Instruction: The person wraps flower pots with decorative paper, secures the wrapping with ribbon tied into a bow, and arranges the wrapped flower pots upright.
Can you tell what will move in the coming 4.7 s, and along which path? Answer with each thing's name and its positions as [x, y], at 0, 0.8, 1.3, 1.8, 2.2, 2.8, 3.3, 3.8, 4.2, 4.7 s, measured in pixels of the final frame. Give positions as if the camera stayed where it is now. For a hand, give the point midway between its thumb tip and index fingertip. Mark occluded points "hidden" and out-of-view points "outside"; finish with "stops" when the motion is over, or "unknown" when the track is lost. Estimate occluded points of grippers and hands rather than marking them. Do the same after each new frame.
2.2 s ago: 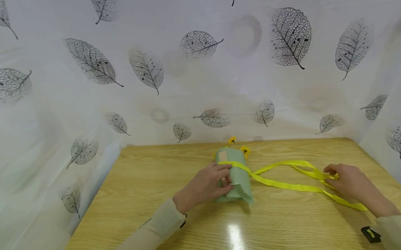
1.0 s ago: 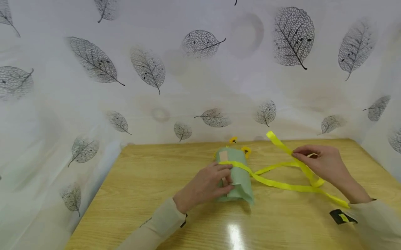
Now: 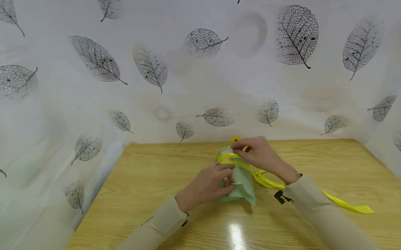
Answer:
yellow ribbon: [257, 176] [240, 163] [238, 163] [237, 162] [237, 164] [235, 162] stops
left hand: [233, 186] [233, 186] [232, 186] [231, 185] [231, 180] [219, 163] [190, 175] [169, 175] [173, 171] [217, 165]
right hand: [233, 152] [243, 184] [241, 185] [239, 185] [240, 186] stops

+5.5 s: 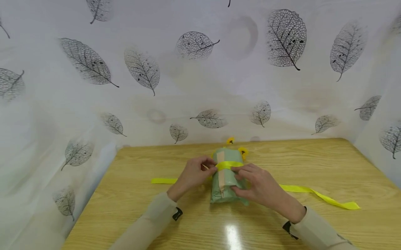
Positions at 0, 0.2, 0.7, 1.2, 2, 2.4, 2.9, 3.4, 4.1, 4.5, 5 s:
yellow ribbon: [227, 165] [227, 165] [227, 164] [227, 165] [228, 165] [230, 167] [235, 167] [237, 169] [236, 164] stops
left hand: [217, 168] [213, 168] [194, 177] [177, 179] [221, 163] [219, 169] [232, 168] [228, 172] [230, 169] [229, 168] [233, 168]
right hand: [236, 187] [236, 187] [236, 187] [236, 188] [235, 188] [236, 188] [236, 184] [246, 177] [245, 158] [244, 155] [241, 154]

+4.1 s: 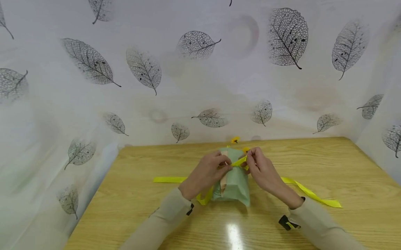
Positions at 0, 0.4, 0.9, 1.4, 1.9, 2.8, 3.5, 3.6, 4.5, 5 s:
right hand: [247, 158] [246, 154] [242, 153] [239, 157] [238, 161] [237, 169] [242, 178] [244, 179] [252, 177] [263, 172]

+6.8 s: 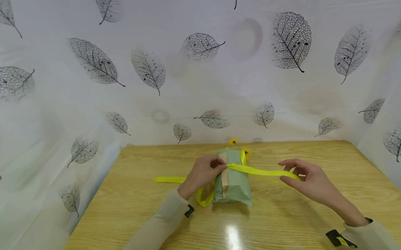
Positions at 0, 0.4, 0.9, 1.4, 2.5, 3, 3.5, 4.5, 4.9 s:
left hand: [226, 167] [226, 167] [226, 168] [224, 168] [213, 177] [206, 178] [202, 176] [201, 194] [199, 191]
right hand: [280, 173] [281, 177] [297, 176] [310, 165] [313, 164] [316, 176] [316, 187] [283, 179] [271, 185]

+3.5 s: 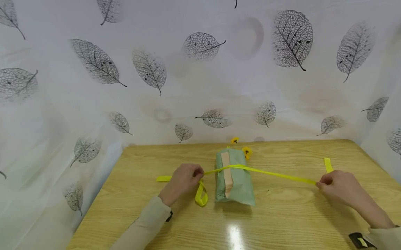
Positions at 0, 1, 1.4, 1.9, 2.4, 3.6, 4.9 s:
left hand: [203, 176] [202, 194] [201, 191] [205, 182] [210, 165] [219, 164] [218, 166]
right hand: [318, 186] [284, 178] [273, 185] [278, 186] [288, 171] [302, 181] [284, 139]

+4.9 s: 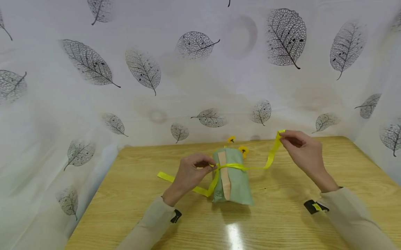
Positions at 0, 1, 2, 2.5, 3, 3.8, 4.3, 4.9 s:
yellow ribbon: [231, 165] [226, 165] [224, 165] [226, 163] [224, 163] [221, 167] stops
left hand: [215, 166] [217, 167] [224, 163] [221, 158] [214, 163] [209, 170] [217, 163] [208, 170]
right hand: [279, 137] [232, 161] [229, 165] [233, 162] [233, 158] stops

